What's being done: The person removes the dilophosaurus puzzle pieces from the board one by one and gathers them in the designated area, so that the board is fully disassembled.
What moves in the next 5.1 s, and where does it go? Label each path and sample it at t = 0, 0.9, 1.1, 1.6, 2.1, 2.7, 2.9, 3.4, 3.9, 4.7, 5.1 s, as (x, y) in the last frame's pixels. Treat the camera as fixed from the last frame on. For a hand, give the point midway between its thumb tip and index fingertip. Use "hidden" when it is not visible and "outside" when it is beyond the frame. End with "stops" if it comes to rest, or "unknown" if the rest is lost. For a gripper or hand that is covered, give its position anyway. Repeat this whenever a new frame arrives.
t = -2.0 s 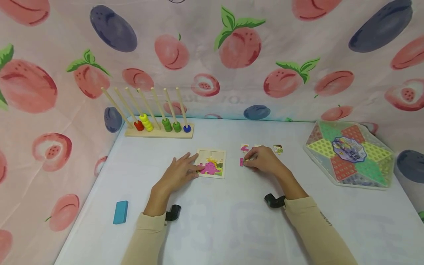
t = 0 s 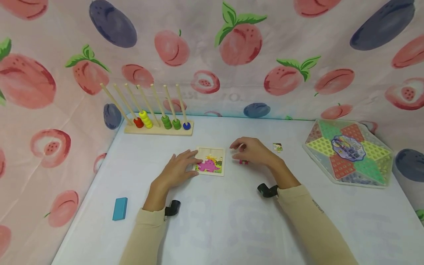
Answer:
pink and yellow puzzle piece: (210, 161) (210, 161) (210, 161) (210, 161) (210, 161) (211, 161) (212, 160) (226, 154) (258, 146) (263, 156) (260, 158)
right hand: (233, 153) (211, 160) (211, 160) (212, 160) (212, 161) (214, 163) (213, 162) (226, 155) (255, 148) (263, 156) (260, 157)

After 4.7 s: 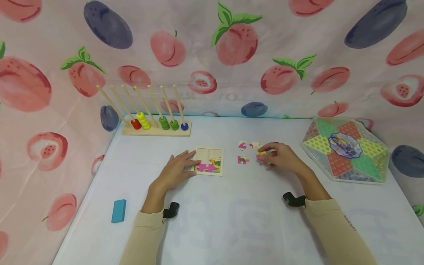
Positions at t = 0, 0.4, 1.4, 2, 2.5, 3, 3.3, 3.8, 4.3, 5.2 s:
right hand: (261, 155) (258, 156) (256, 157) (257, 158) (257, 157) (246, 149) (232, 152) (216, 161) (214, 164) (214, 165)

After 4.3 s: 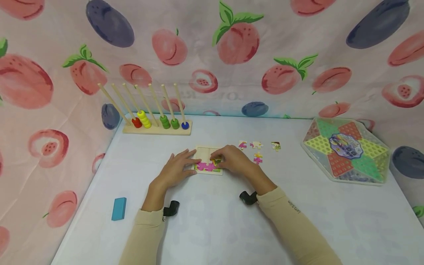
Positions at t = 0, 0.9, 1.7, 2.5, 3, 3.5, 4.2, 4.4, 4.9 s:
yellow and green puzzle piece: (217, 161) (218, 161) (217, 161) (228, 144) (258, 139) (276, 152) (276, 158) stops
right hand: (214, 163) (215, 164) (215, 164) (224, 148) (255, 142) (275, 153) (276, 159) stops

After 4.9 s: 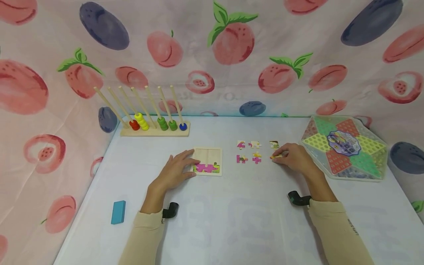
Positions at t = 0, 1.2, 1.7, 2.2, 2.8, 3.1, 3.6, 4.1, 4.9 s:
pink and green puzzle corner piece: (199, 168) (199, 168) (199, 168) (199, 168) (200, 168) (200, 167) (200, 167) (202, 164) (229, 166)
right hand: (274, 158) (257, 149) (213, 159) (201, 164) (202, 168) (201, 167) (202, 167) (201, 169) (228, 166)

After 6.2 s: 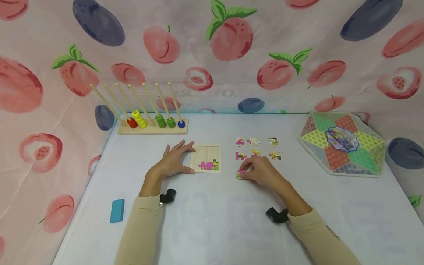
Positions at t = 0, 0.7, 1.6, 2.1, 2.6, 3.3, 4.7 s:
right hand: (241, 173) (240, 173) (240, 173) (224, 159) (207, 163) stops

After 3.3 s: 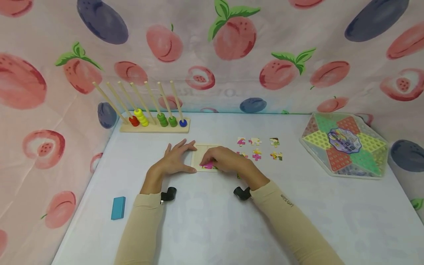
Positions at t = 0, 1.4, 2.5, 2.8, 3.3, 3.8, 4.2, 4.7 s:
mostly pink puzzle piece: (208, 166) (208, 165) (222, 153) (244, 146) (260, 158) (258, 171) stops
right hand: (207, 164) (207, 165) (220, 156) (240, 150) (257, 160) (258, 172) stops

